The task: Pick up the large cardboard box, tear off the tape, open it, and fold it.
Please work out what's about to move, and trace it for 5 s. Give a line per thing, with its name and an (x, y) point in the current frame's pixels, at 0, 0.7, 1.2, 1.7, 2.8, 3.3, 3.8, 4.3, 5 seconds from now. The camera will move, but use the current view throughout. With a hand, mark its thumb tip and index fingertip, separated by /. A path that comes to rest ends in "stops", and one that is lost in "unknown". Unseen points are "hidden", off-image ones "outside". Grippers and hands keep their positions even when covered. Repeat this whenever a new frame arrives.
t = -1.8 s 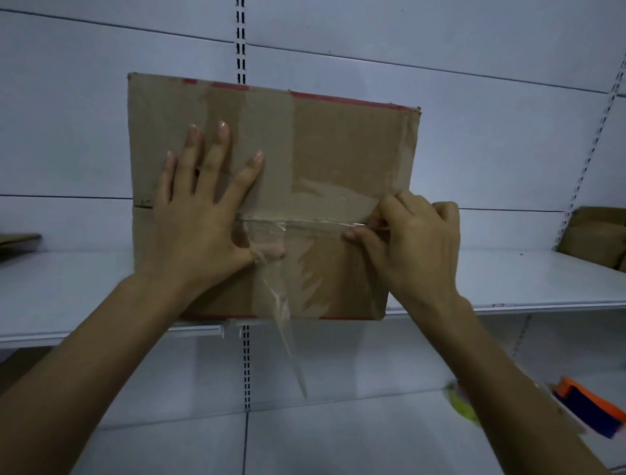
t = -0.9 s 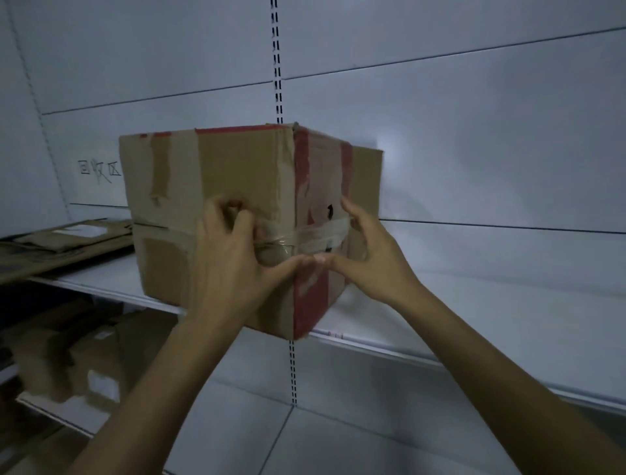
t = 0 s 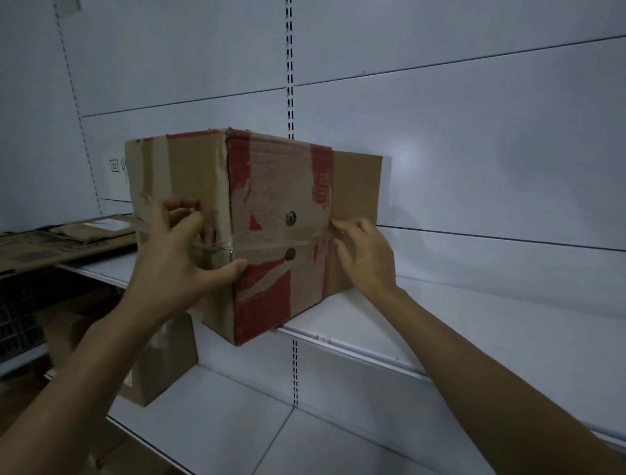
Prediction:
large brown and red cardboard box: (254, 230) (244, 228) (240, 223) (242, 221) (198, 223) (189, 218) (170, 215) (210, 225) (262, 232)
strip of clear packing tape: (264, 250) (265, 246) (275, 244) (250, 259) (173, 264) (156, 270) (168, 275) (248, 310) (257, 343)
left hand: (247, 265)/(210, 246) (245, 265)/(209, 246) (271, 253)/(233, 238) (253, 255)/(240, 240) (186, 324)/(188, 325) (150, 314)/(151, 296) (135, 242)/(147, 225) (207, 259)/(183, 204) (279, 293)/(258, 226)
right hand: (339, 241)/(334, 222) (336, 234)/(337, 219) (306, 301)/(304, 275) (292, 400)/(303, 357) (158, 272)/(185, 256) (176, 262)/(180, 256) (177, 270)/(174, 255) (228, 308)/(285, 280) (267, 291)/(265, 290)

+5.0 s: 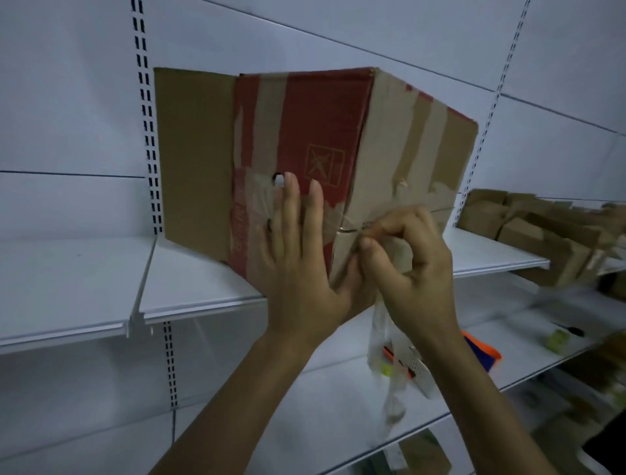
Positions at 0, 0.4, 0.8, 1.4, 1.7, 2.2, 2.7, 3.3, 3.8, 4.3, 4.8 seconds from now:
large brown and red cardboard box: (318, 186) (308, 178) (316, 193) (358, 199) (373, 201) (341, 190) (300, 186) (319, 180) (352, 191) (379, 203) (388, 190)
strip of clear packing tape: (383, 284) (389, 251) (405, 263) (400, 293) (393, 362) (346, 375) (344, 355) (370, 340) (247, 275) (261, 299) (265, 335)
left hand: (360, 242)/(311, 180) (363, 252)/(330, 193) (423, 135)/(418, 68) (424, 154)/(418, 88) (429, 150)/(418, 86) (403, 135)/(389, 72) (367, 159)/(381, 70) (326, 264)/(335, 197) (232, 209)/(227, 169) (269, 266)/(263, 275) (269, 260)/(283, 263)
right hand: (367, 239)/(364, 239) (403, 238)/(399, 246) (394, 220)/(391, 229) (429, 276)/(419, 279) (433, 346)/(414, 349) (368, 355)/(354, 353) (360, 326)/(387, 296) (367, 310)/(369, 313) (269, 290)/(275, 302) (296, 297)/(285, 282) (351, 314)/(351, 219)

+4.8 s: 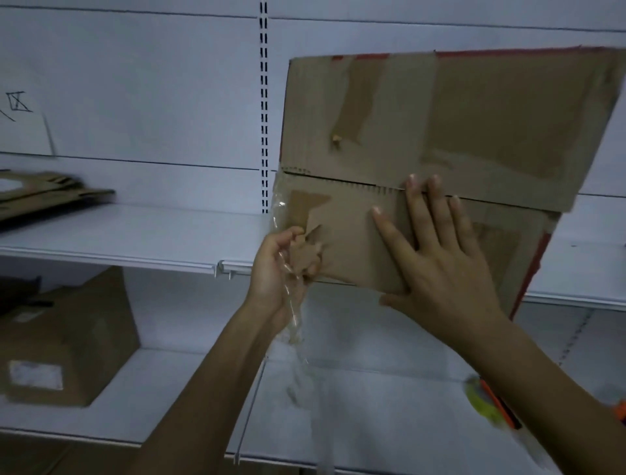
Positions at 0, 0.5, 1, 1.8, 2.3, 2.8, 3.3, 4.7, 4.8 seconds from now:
large brown and red cardboard box: (435, 176) (429, 121) (401, 139) (369, 203) (365, 203) (367, 203) (371, 206) stops
strip of clear packing tape: (291, 294) (293, 209) (308, 139) (292, 178) (308, 179) (199, 211) (160, 210) (226, 227) (226, 227)
left hand: (299, 231)/(308, 235) (297, 94)/(310, 125) (331, 31)/(304, 47) (239, 152)/(245, 150) (345, 173)/(356, 197) (181, 214)/(196, 216) (135, 211)/(128, 192) (250, 91)/(271, 89) (295, 90)/(308, 98)
right hand: (384, 302)/(386, 203) (406, 188)/(416, 110) (420, 81)/(410, 66) (387, 142)/(381, 130) (390, 143)/(392, 138) stops

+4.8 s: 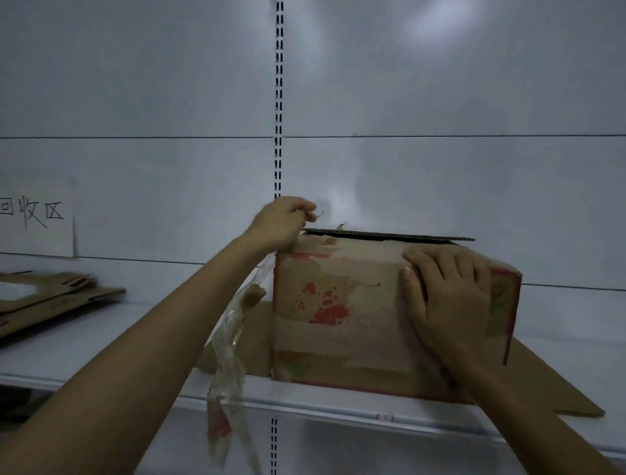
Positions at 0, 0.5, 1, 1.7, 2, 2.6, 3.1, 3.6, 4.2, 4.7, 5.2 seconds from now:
large brown and red cardboard box: (393, 315) (392, 317) (395, 318) (402, 324) (408, 333) (428, 316) (424, 308) stops
strip of clear packing tape: (227, 357) (228, 383) (229, 398) (237, 357) (246, 364) outside outside outside outside outside outside
left hand: (306, 208)/(319, 212) (329, 220)/(326, 226) (272, 229)/(277, 227) (282, 267)/(285, 290) (254, 292)/(253, 316) (135, 416)/(122, 442) (197, 407)/(199, 416) outside outside outside outside
right hand: (410, 266)/(412, 252) (409, 265)/(412, 253) (410, 265)/(413, 253) (284, 270)/(337, 238) (298, 272)/(303, 256) (323, 273)/(331, 257) (189, 387)/(234, 358) outside outside outside outside

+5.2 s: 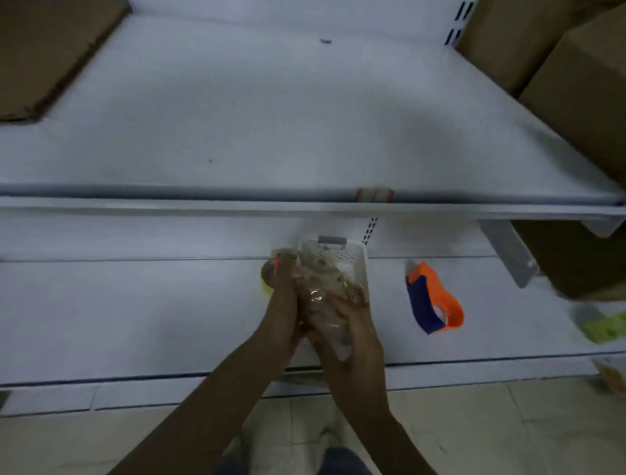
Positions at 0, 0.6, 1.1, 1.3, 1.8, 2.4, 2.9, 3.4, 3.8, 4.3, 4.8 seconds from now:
large brown and red cardboard box: (44, 49) (44, 49) (44, 49) (44, 49) (44, 49) (44, 49) (44, 49) outside outside outside outside
strip of clear packing tape: (323, 309) (333, 297) (336, 301) (335, 301) (338, 287) stops
left hand: (297, 255)/(331, 273) (315, 309)/(324, 311) (328, 324)/(333, 321) (323, 330)/(325, 320) outside/(54, 313) unknown
right hand: (302, 327)/(318, 303) (350, 284)/(349, 281) (369, 290)/(379, 285) (353, 311)/(369, 282) (25, 412)/outside unknown

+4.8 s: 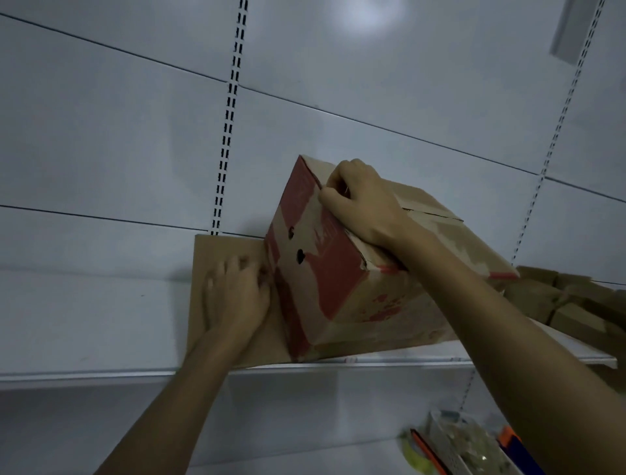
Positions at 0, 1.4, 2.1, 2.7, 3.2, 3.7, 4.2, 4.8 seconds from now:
large brown and red cardboard box: (372, 266) (385, 281) (442, 328) (464, 283) (528, 290) (498, 346) (442, 364) (412, 405)
left hand: (266, 278)/(259, 269) (383, 300)/(342, 251) (497, 358)/(409, 330) (415, 304)/(392, 286) (490, 298)/(529, 260) (444, 410)/(485, 386) outside/(386, 460) outside
right hand: (322, 188)/(331, 196) (461, 341)/(452, 298) (537, 369)/(481, 344) (529, 323)/(529, 322) outside (621, 419)/outside (529, 457)/(515, 421) outside

